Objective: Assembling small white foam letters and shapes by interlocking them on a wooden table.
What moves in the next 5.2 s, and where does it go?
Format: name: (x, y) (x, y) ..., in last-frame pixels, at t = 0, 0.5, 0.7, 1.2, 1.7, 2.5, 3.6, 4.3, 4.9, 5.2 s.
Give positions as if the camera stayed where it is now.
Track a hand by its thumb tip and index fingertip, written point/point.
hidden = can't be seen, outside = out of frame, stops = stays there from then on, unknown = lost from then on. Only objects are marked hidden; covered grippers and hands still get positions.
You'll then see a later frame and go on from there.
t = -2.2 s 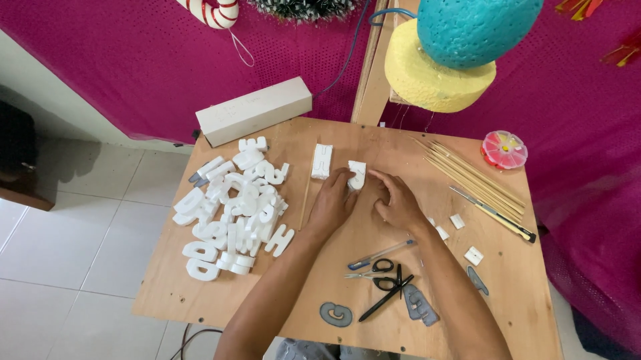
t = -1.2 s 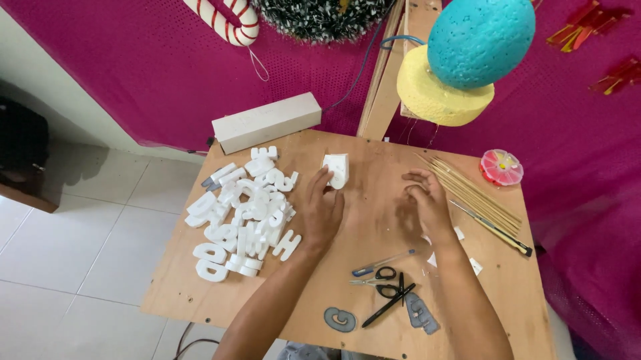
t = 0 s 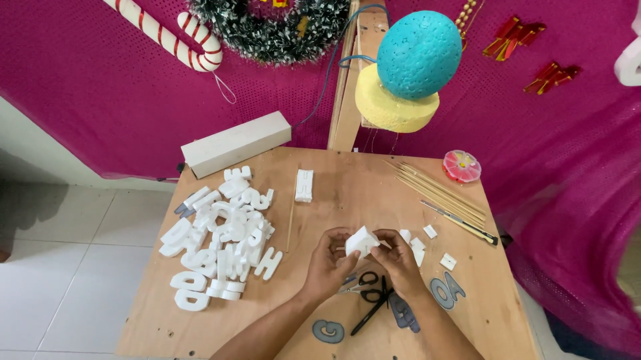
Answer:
white foam letter S: (362, 243) (364, 242) (363, 242) (343, 228) (331, 216) (327, 196) (338, 198) stops
hollow white foam offcut: hidden hidden hidden (395, 231) (421, 226) stops
left hand: (359, 252)/(349, 233) (356, 250)/(349, 233) (356, 249)/(348, 234) (341, 234)/(336, 228) (328, 221)/(324, 215) (328, 207)/(323, 191) (336, 212)/(331, 198) stops
right hand: (372, 249)/(374, 236) (377, 248)/(375, 233) (376, 250)/(375, 233) (406, 238)/(406, 224) (424, 234)/(441, 215) (386, 247)/(381, 233) (359, 211)/(349, 189) stops

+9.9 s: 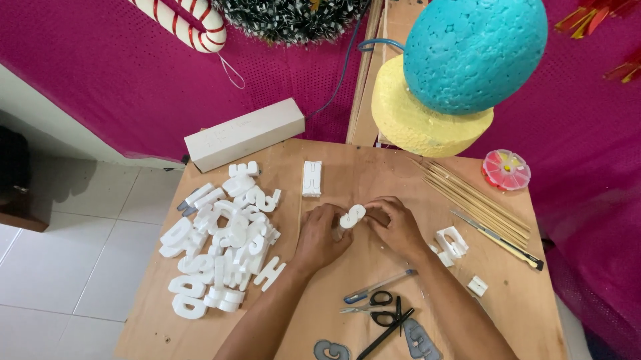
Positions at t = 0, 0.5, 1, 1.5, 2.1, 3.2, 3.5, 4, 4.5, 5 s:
left hand: (348, 233)/(343, 216) (346, 232)/(341, 216) (345, 231)/(341, 214) (346, 229)/(342, 213) (349, 226)/(343, 210) (348, 226)/(344, 210) (348, 224)/(343, 208) stops

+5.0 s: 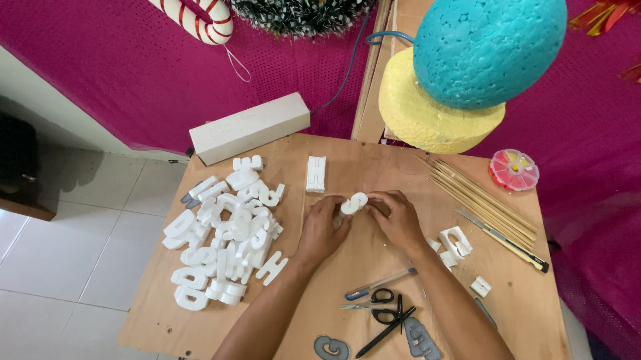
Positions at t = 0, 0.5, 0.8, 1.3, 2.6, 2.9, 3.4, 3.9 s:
white foam letter S: (354, 204) (347, 202) (339, 202) (375, 255) (380, 255) (379, 253) (378, 256) (368, 245)
small white foam scrap: hidden hidden hidden hidden hidden hidden (401, 252) (431, 249)
left hand: (348, 217)/(345, 201) (343, 217)/(338, 201) (340, 217)/(329, 201) (365, 269)/(370, 253) (371, 274)/(370, 253) (373, 271)/(371, 251) (372, 274)/(371, 253) (368, 263)/(360, 245)
right hand: (370, 209)/(368, 195) (379, 207)/(372, 186) (409, 197)/(414, 184) (380, 259)/(376, 237) (403, 255)/(398, 238) (401, 254)/(401, 242) (410, 255)/(407, 250) (443, 256)/(427, 248)

